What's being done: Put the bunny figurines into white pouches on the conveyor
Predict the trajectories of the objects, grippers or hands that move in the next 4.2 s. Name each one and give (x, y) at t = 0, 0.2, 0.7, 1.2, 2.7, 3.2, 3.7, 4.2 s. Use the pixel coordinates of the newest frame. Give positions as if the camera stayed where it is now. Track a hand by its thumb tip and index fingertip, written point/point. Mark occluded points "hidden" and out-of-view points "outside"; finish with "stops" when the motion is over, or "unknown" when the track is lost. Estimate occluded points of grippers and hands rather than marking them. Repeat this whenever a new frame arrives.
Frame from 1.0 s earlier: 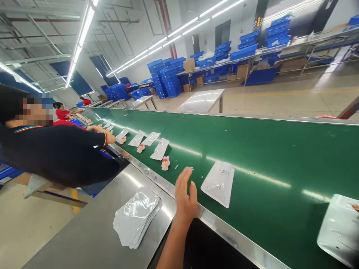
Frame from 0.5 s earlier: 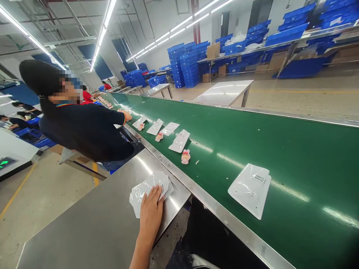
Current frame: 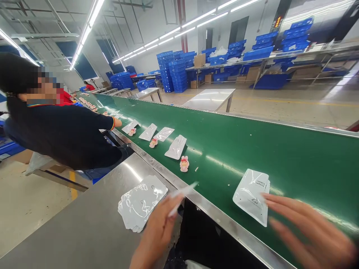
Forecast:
white pouch: (182, 197) (210, 220) (199, 198) (215, 205) outside stops
pink bunny figurine: (184, 164) (184, 164) (196, 172) (216, 184) hidden hidden hidden hidden
white pouch: (164, 134) (164, 134) (164, 134) (164, 134) (164, 134) (205, 150) (212, 155) (222, 158)
left hand: (174, 212)/(180, 196) (210, 217)/(218, 207) (203, 198)/(205, 194) (220, 212)/(220, 208) (198, 152)/(194, 150) (200, 150)/(196, 148) (201, 152)/(197, 151) (208, 145)/(208, 143)

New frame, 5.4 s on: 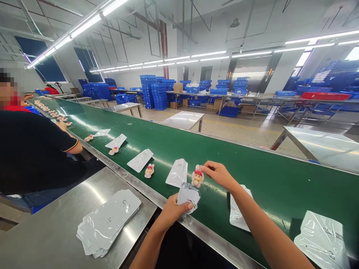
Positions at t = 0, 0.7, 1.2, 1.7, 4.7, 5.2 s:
white pouch: (188, 198) (199, 199) (220, 202) (240, 206) hidden hidden
white pouch: (111, 217) (111, 217) (111, 217) (111, 207) (227, 196) (227, 196)
white pouch: hidden hidden hidden hidden (161, 215) (167, 205)
pink bunny figurine: (114, 150) (114, 150) (114, 150) (114, 150) (114, 150) (151, 169)
left hand: (194, 204)/(193, 201) (213, 213)/(208, 198) (136, 211)/(124, 197) (129, 212)/(133, 200) (154, 207)/(160, 202) (167, 204)/(168, 202)
right hand: (201, 167)/(204, 174) (206, 204)/(197, 195) unknown

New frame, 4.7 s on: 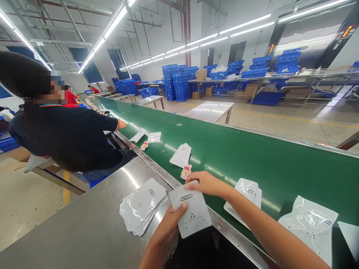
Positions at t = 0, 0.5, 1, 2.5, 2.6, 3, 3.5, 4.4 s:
white pouch: (190, 210) (195, 201) (199, 204) (267, 200) (273, 205) (298, 226) stops
pink bunny figurine: (186, 172) (192, 171) (212, 184) hidden hidden hidden hidden hidden
white pouch: (154, 137) (154, 137) (154, 137) (154, 137) (154, 137) (194, 149) (266, 202) (188, 195)
pink bunny figurine: (144, 146) (144, 146) (144, 146) (144, 146) (144, 146) (144, 146) (144, 146) (188, 176)
left hand: (186, 204)/(190, 199) (200, 203)/(198, 200) (205, 211)/(202, 204) (195, 154)/(187, 148) (190, 152)/(181, 146) (192, 156)/(191, 157) (204, 182)/(202, 173) (188, 194)/(187, 191)
right hand: (187, 183)/(190, 185) (195, 160)/(196, 165) (215, 170)/(221, 179) (269, 186)/(281, 199) unknown

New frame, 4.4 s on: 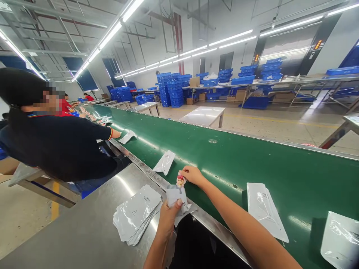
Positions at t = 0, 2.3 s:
white pouch: (177, 198) (203, 215)
left hand: (181, 199)/(182, 196) (216, 221)/(209, 195)
right hand: (180, 171)/(184, 175) (226, 206)/(222, 203)

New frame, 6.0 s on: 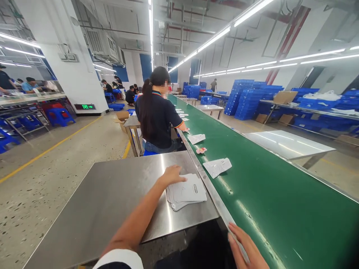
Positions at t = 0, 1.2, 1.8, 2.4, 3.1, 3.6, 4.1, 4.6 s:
stack of white pouches: (186, 191) (205, 185) (195, 182) (186, 188) (193, 185) (195, 195) (206, 202) (206, 202)
white pouch: hidden hidden hidden hidden hidden hidden (194, 192) (224, 212)
left hand: (187, 182)/(183, 173) (192, 181)/(189, 176) (183, 179)/(182, 174) (179, 196)/(176, 188) (179, 184)/(178, 181) (187, 194)/(186, 190) (195, 186)/(199, 172) (221, 204)/(221, 207)
right hand: (227, 237)/(225, 222) (207, 190)/(215, 178) (196, 180)/(196, 175) (187, 197)/(189, 191) (203, 190)/(198, 187) (197, 192)/(199, 193) (204, 188)/(200, 188) (245, 200)/(237, 200)

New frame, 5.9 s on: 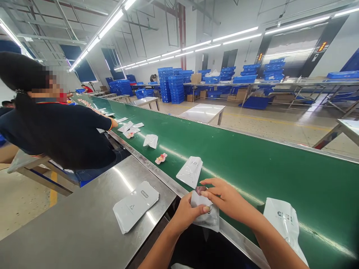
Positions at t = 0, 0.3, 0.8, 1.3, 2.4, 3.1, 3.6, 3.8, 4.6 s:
white pouch: (205, 211) (207, 200) (246, 197) (309, 223) (309, 223) (309, 223) hidden hidden hidden
white pouch: (137, 204) (137, 204) (141, 198) (158, 193) (186, 200) (195, 201) (226, 179) stops
pink bunny figurine: (161, 158) (161, 158) (161, 158) (161, 158) (186, 173) hidden hidden hidden hidden
white pouch: hidden hidden hidden hidden (138, 203) (138, 203) (144, 200) (144, 195) (165, 193)
left hand: (210, 207)/(207, 194) (205, 210)/(200, 185) (144, 186)/(141, 187) (162, 182)/(158, 183) (192, 200)/(190, 199) (203, 204)/(200, 193) (145, 186)/(143, 187) (144, 182)/(142, 182) (165, 187)/(169, 188)
right hand: (207, 193)/(202, 199) (216, 195)/(213, 201) (248, 178)/(251, 180) (196, 185)/(192, 175) (192, 163)/(193, 170) (197, 196)/(196, 203) unknown

